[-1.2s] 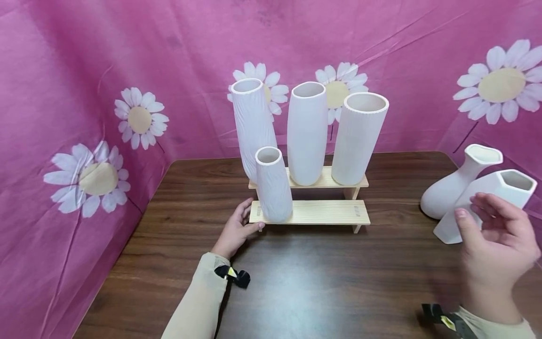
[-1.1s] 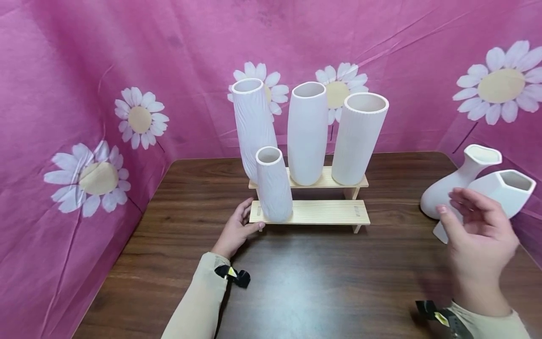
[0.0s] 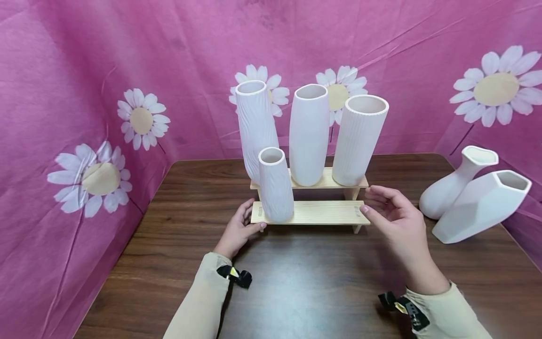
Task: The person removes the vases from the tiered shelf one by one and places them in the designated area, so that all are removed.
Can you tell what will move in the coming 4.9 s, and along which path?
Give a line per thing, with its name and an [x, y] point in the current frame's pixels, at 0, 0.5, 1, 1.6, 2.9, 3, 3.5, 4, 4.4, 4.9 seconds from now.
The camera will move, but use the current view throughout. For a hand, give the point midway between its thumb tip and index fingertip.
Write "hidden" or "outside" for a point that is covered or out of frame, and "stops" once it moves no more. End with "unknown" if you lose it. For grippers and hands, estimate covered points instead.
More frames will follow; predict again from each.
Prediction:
right hand: [375, 200] [359, 199] [340, 202] [319, 206] [289, 205] [287, 204] [284, 201] stops

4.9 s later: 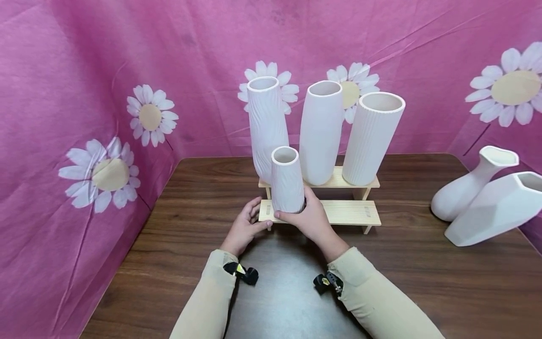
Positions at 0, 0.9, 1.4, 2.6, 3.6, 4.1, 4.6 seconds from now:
short white textured vase: [287, 184] [300, 191] [306, 192] [324, 199] [342, 205] [347, 208] [356, 208]
right hand: [289, 199] [301, 208] [306, 210] [323, 218] [338, 223] [344, 226] [354, 223]

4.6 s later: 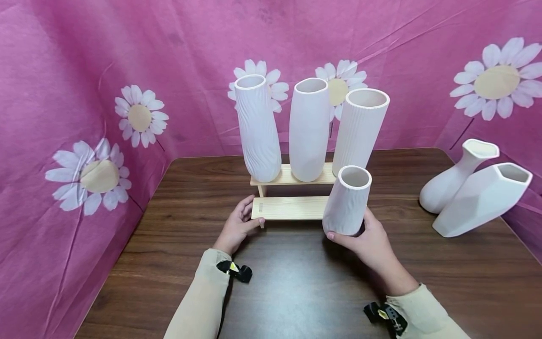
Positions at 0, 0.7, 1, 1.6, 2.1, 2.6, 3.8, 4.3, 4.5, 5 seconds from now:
short white textured vase: [346, 203] [360, 202] [367, 203] [378, 203] [394, 208] [408, 215] [449, 233] [474, 238] [484, 239] [502, 238]
right hand: [344, 218] [355, 219] [360, 219] [371, 220] [385, 224] [401, 231] [438, 249] [457, 250] [467, 250] [488, 249]

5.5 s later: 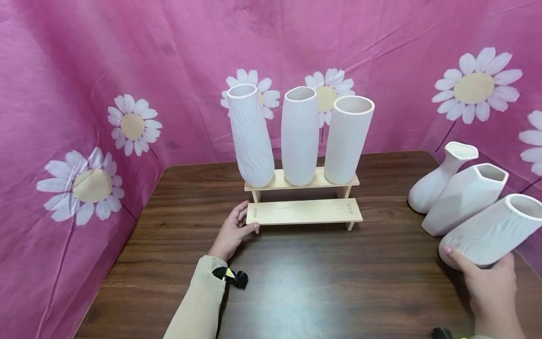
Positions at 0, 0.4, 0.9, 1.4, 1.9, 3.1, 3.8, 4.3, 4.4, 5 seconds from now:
right hand: [479, 243] [480, 242] [480, 240] [481, 242] [481, 241] [482, 241] [481, 246] [528, 256] [535, 256] [514, 246]

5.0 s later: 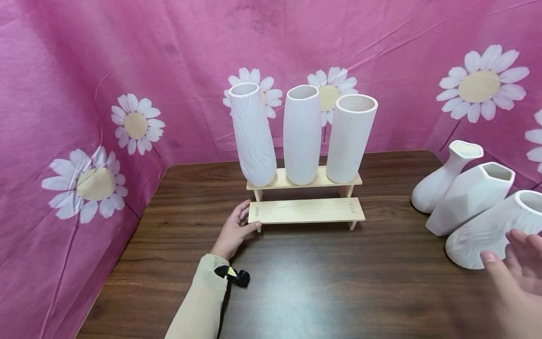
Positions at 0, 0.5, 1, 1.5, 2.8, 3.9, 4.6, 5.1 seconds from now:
white ribbed cylindrical vase: [351, 139] [351, 139] [351, 139] [351, 139] [351, 139] [352, 138] [363, 135] [376, 128]
right hand: [520, 247] [478, 226] [433, 207] [401, 189] [363, 167] [353, 160] [363, 156] [375, 149]

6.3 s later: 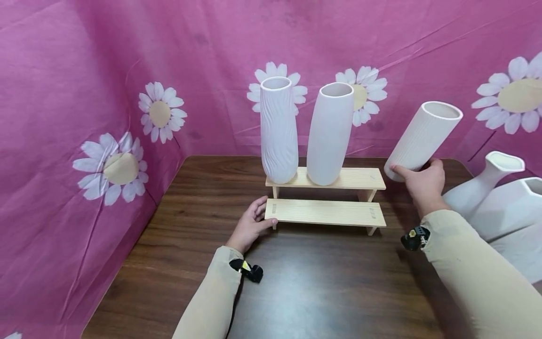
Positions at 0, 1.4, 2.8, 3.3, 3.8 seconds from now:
white ribbed cylindrical vase: [421, 141] [413, 157] [410, 164] stops
right hand: [418, 160] [415, 173] [408, 185] [421, 170] [434, 164]

